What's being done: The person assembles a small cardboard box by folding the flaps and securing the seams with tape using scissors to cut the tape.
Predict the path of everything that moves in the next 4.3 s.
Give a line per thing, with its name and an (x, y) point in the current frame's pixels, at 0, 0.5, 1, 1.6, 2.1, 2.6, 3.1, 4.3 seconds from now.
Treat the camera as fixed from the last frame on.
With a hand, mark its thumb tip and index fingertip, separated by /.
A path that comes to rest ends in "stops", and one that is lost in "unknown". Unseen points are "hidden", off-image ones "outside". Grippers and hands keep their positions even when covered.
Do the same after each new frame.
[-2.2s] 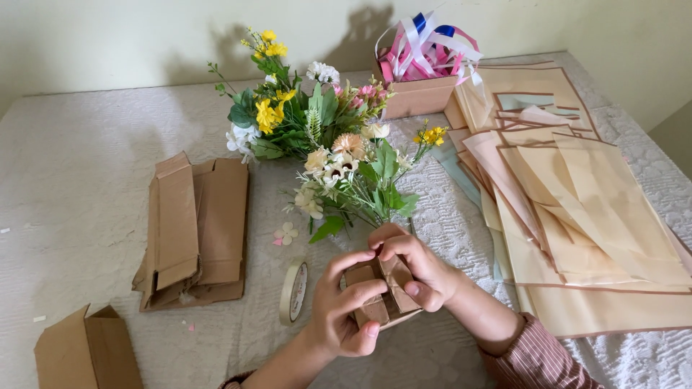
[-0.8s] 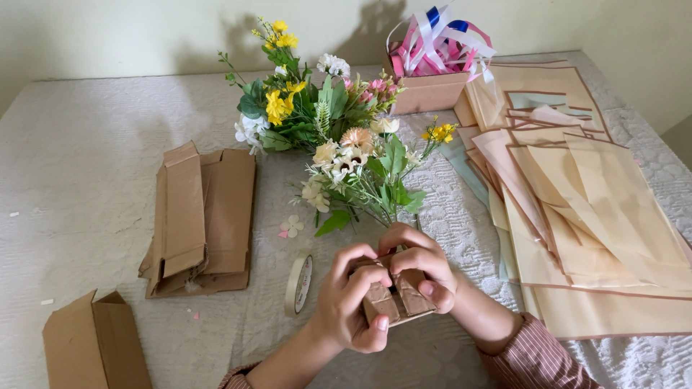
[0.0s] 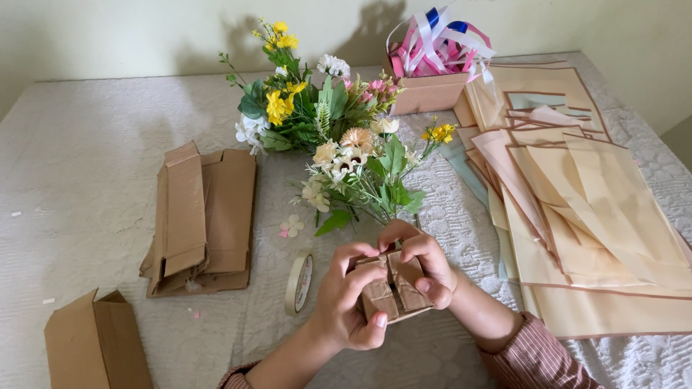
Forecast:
roll of clear tape: (298, 283) (298, 283) (298, 283) (298, 283) (302, 282) (339, 270) (356, 247) (349, 235)
left hand: (385, 314)/(382, 270) (387, 314)/(389, 271) (386, 313)/(380, 272) (357, 320)/(379, 275) (315, 279)/(297, 277) (334, 304)/(334, 302) (367, 280)/(376, 271) (341, 256)/(337, 259)
right hand: (417, 281)/(405, 263) (415, 280)/(402, 263) (415, 278)/(402, 262) (412, 281)/(397, 262) (477, 278)/(442, 241) (451, 277)/(430, 243) (418, 266)/(415, 259) (456, 239)/(454, 238)

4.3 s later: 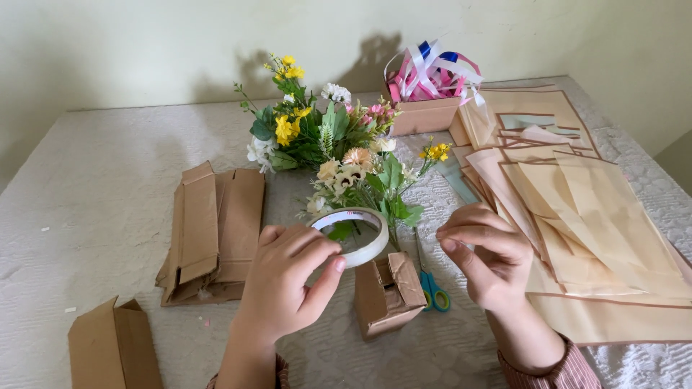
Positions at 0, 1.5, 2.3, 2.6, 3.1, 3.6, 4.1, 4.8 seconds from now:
small cardboard box: (389, 293) (389, 293) (376, 281) (381, 292) stops
roll of clear tape: (347, 238) hidden (329, 311) (329, 314) (329, 303) (329, 298) (331, 299) (331, 305)
left hand: (340, 256)/(337, 260) (311, 277)/(287, 311) (323, 292)/(350, 257) (324, 295)/(358, 285) (325, 289)/(356, 285) (336, 288)/(353, 284) (339, 286)/(357, 285) (357, 286)/(354, 287)
right hand: (443, 241)/(441, 241) (464, 260)/(466, 268) (466, 229)/(470, 239) (453, 216)/(450, 218) (456, 225)/(451, 231) (444, 239)/(444, 246) (417, 260)/(415, 270) (476, 227)/(469, 232)

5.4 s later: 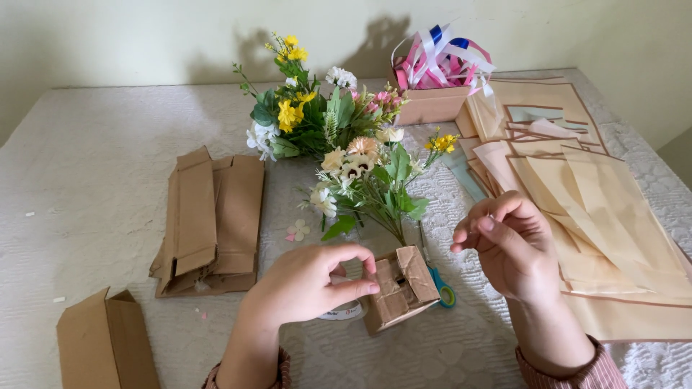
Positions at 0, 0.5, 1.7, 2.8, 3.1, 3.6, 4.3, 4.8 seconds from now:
roll of clear tape: (339, 305) (343, 304) (331, 289) (330, 287) (331, 287) (331, 285) (339, 298) (338, 296)
left hand: (376, 291)/(367, 281) (371, 292)/(377, 280) (349, 289)/(341, 292) (352, 279)/(350, 279) (350, 282)/(347, 284) (353, 273)/(353, 275) (365, 283)/(363, 283) (361, 284)/(364, 284)
right hand: (484, 224)/(493, 228) (469, 242)/(469, 244) (460, 237)/(466, 238) (452, 231)/(456, 233) (452, 232)/(456, 236) (444, 231)/(449, 241) (418, 260)/(421, 266) (432, 257)/(433, 265)

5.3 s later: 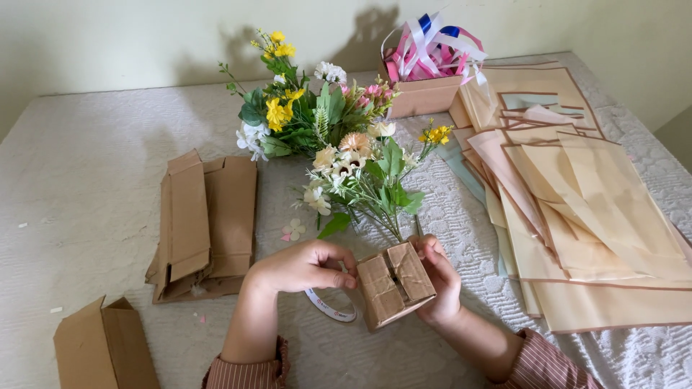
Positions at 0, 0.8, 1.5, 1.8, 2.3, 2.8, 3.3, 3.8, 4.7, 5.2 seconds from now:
small cardboard box: (395, 285) (390, 284) (389, 286) (389, 283) (396, 288) (396, 290) (397, 288) (397, 288) (405, 283) (414, 273)
left hand: (353, 284)/(356, 284) (352, 284)/(351, 284) (351, 285)/(348, 287) (350, 283)/(346, 287) (363, 282)/(358, 282) (366, 283)/(361, 284) (363, 281)/(358, 283) (341, 275)/(347, 282) (368, 264)/(376, 255) (381, 253)/(385, 246)
right hand: (427, 250)/(426, 258) (410, 261)/(408, 264) (407, 329)/(413, 247) (420, 323)/(408, 245) (427, 334)/(387, 270) (422, 332)/(390, 270) (424, 326)/(388, 273) (426, 323)/(388, 272) (449, 305)/(413, 254) (506, 246)/(449, 203)

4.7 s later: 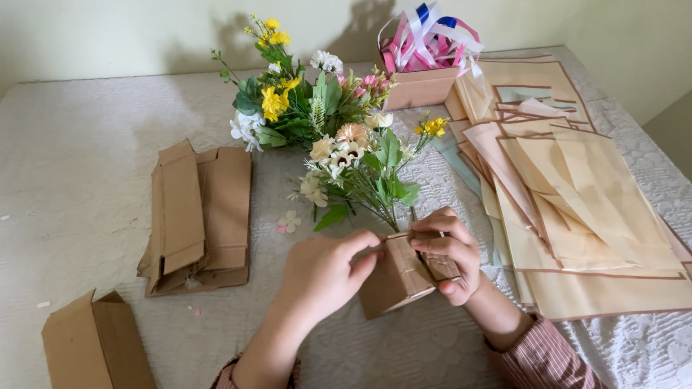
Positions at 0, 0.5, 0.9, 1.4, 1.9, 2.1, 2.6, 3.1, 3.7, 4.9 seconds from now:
small cardboard box: (405, 274) (414, 265) (410, 258) (405, 259) (395, 256) (402, 254) (409, 259) stops
blue-handled scissors: (456, 269) (456, 269) (456, 269) (436, 287) (499, 245) hidden (477, 330) (473, 333) (448, 337) (444, 335)
left hand: (368, 256)/(376, 248) (381, 245)/(385, 238) (382, 234)/(384, 225) (380, 234)/(377, 228) (372, 227)/(373, 226) (376, 224)/(372, 228) (380, 242)/(384, 243) (381, 244)/(382, 247) (373, 253)/(366, 263) (370, 257)/(374, 261)
right hand: (449, 296)/(413, 246) (505, 237)/(448, 195) (415, 274)/(427, 251) (425, 291)/(430, 271) (480, 268)/(482, 246) (465, 370)/(463, 341) (459, 346)/(445, 333) (446, 365)/(449, 338) (431, 364)/(437, 345) (435, 378)/(443, 348)

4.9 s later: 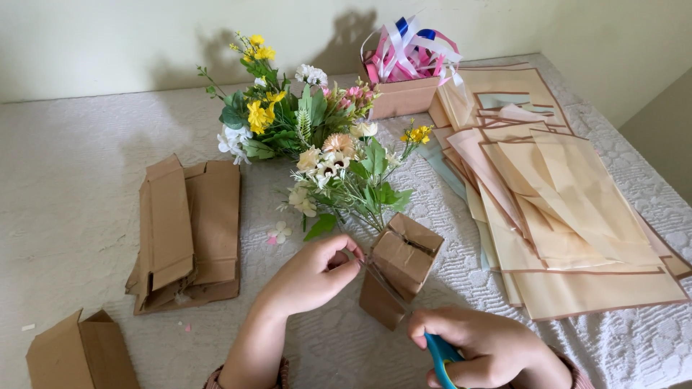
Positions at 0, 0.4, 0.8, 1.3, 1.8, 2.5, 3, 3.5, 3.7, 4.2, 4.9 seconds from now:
small cardboard box: (400, 268) (400, 274) (403, 283) (403, 283) (403, 283) (408, 284) (414, 283) (413, 280) (413, 280) (410, 283) (416, 282)
blue-handled scissors: (426, 335) (424, 338) (439, 365) (476, 236) (415, 237) (415, 223) stops
left hand: (359, 264)/(363, 268) (359, 271)/(346, 281) (338, 286)/(341, 290) (310, 267)/(313, 273) (310, 243)/(305, 242) (389, 313)/(401, 234) (407, 311)/(406, 270) (409, 306)/(403, 263) (407, 308)/(405, 262) (405, 308)/(401, 268) (355, 279)/(345, 230)
right hand: (426, 381)/(432, 350) (427, 380)/(428, 357) outside/(448, 388) (465, 248)/(466, 223) (399, 268)/(401, 235) (468, 296)/(435, 248) (446, 301)/(428, 256) (445, 297)/(428, 251) (443, 297)/(427, 252) (442, 302)/(424, 256) (427, 312)/(445, 263)

